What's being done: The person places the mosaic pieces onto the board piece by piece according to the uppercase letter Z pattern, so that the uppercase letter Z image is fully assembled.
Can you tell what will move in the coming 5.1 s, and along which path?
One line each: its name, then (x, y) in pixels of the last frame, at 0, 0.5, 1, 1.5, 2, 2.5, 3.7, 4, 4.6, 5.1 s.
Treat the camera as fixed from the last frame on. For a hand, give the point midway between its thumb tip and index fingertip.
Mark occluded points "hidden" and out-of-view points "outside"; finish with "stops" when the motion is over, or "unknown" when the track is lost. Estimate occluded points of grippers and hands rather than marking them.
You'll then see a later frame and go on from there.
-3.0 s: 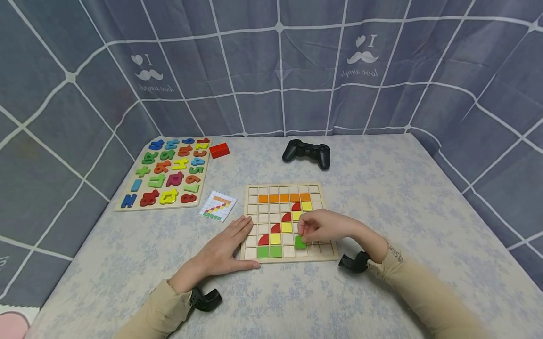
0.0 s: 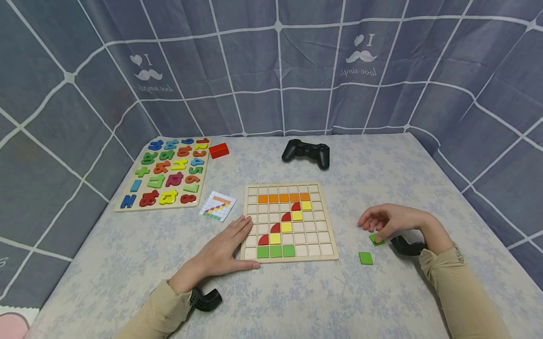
green square mosaic tile: (376, 239) (375, 239) (357, 228) (324, 228) (302, 250) stops
green square mosaic tile: (366, 258) (366, 258) (366, 258) (366, 258) (366, 258) (366, 258) (366, 258) (366, 258) (359, 253) (356, 250)
right hand: (365, 234) (368, 236) (357, 229) (324, 227) (299, 248) (322, 241) (360, 253) (361, 256) (357, 253) (354, 253)

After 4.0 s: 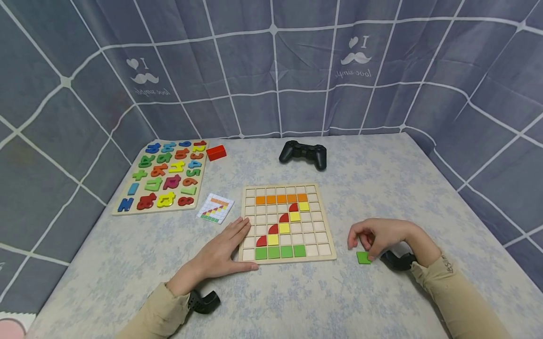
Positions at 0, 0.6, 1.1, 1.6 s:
green square mosaic tile: (363, 257) (357, 253) (353, 250) hidden

